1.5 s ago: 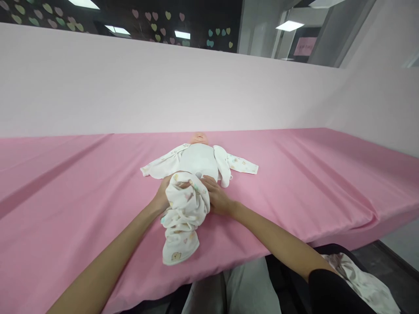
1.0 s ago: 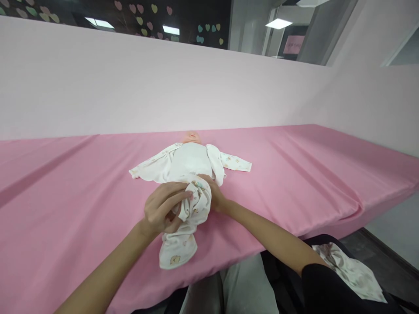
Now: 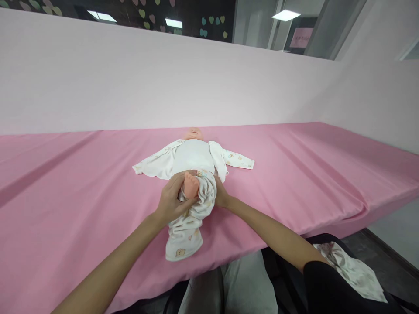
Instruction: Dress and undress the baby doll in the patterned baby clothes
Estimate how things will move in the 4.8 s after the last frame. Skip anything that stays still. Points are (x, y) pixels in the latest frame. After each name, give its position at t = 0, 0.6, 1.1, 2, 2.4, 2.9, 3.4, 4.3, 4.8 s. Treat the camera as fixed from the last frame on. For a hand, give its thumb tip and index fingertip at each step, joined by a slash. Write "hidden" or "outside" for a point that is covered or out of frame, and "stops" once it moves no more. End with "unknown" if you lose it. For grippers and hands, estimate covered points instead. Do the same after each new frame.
white patterned baby pants: (191, 211) (191, 211) (191, 212) (193, 212) (197, 211) (199, 207) (201, 205) (205, 212) (203, 207)
left hand: (198, 194)/(195, 175) (199, 196)/(195, 176) (200, 197)/(190, 178) (200, 199)/(197, 182) (198, 195)/(194, 184) (217, 221)/(222, 196) (186, 179)/(189, 174) (195, 194)/(201, 192) (180, 178)/(183, 172)
right hand: (194, 198)/(193, 183) (194, 199)/(193, 182) (193, 195)/(191, 178) (212, 172)/(206, 172) (211, 164)/(217, 171) (213, 166)/(216, 175) (216, 161)/(220, 169) (213, 181)/(206, 186) (215, 166)/(212, 161)

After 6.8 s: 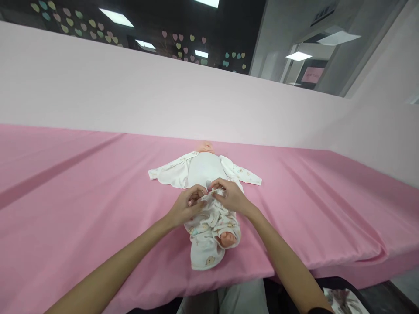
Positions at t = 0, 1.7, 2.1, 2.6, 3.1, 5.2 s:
white patterned baby pants: (211, 224) (205, 213) (203, 216) (207, 222) (205, 228) (211, 223)
left hand: (208, 200)/(207, 196) (188, 179)/(197, 180) (191, 182)/(189, 180) (188, 174)/(186, 182) (187, 178)/(188, 179) (191, 172)/(188, 179)
right hand: (215, 195)/(211, 190) (229, 173)/(221, 180) (229, 180)/(228, 182) unknown

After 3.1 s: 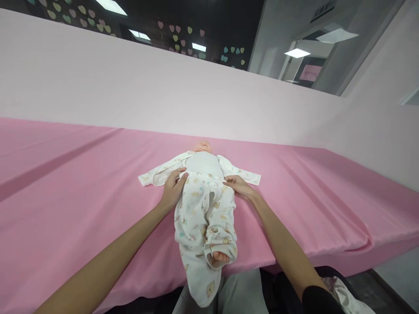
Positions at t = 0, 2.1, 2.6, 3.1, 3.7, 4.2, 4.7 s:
left hand: (187, 174)/(188, 175) (191, 168)/(187, 175) (187, 165)/(181, 175) (186, 166)/(184, 174) (185, 167)/(182, 161) (177, 166)/(178, 165) (189, 151)/(187, 149)

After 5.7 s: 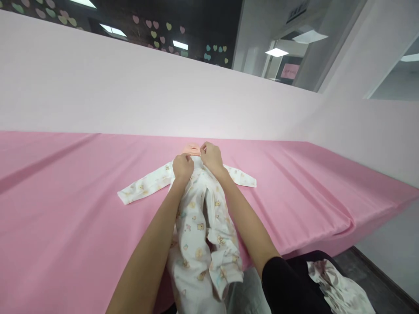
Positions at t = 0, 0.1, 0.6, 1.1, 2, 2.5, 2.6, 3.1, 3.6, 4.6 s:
left hand: (189, 158)/(191, 156) (189, 159)/(190, 156) (191, 157)/(193, 155) (196, 159)/(198, 157) (194, 158)/(194, 157) (195, 158)/(192, 153) (195, 159)/(192, 154) (191, 168)/(192, 168) (191, 171)/(191, 175) (195, 170)/(196, 172)
right hand: (204, 150)/(201, 152) (198, 156)/(198, 155) (206, 158)/(203, 155) (202, 155)/(200, 157) (199, 157)/(197, 159) (197, 160)/(197, 161) (198, 161)/(197, 161) (197, 164)/(196, 161) (206, 166)/(202, 164) (202, 164)/(201, 161)

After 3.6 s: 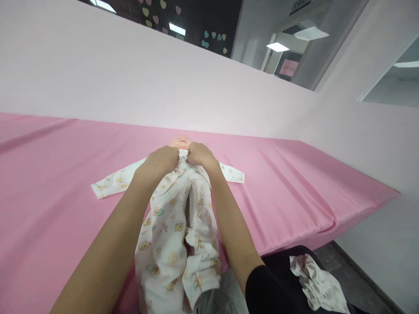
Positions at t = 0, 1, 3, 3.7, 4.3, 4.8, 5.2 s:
right hand: (191, 160)/(188, 158) (187, 158)/(186, 155) (190, 163)/(194, 164) (188, 160)/(194, 157) (188, 155)/(186, 158) (186, 159)/(186, 160) (182, 164)/(186, 161)

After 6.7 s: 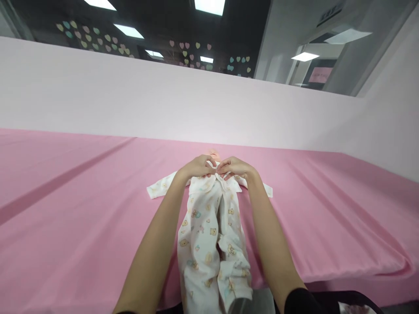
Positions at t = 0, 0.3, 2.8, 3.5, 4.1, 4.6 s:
left hand: (218, 174)/(216, 169) (214, 186)/(216, 178) (206, 132)/(216, 133) (212, 163)/(213, 163) (215, 160)/(216, 161) (211, 170)/(209, 174)
right hand: (218, 173)/(217, 173) (218, 183)/(217, 183) (215, 165)/(211, 163) (217, 163)/(216, 161) (218, 159)/(216, 157) (218, 167)/(218, 168)

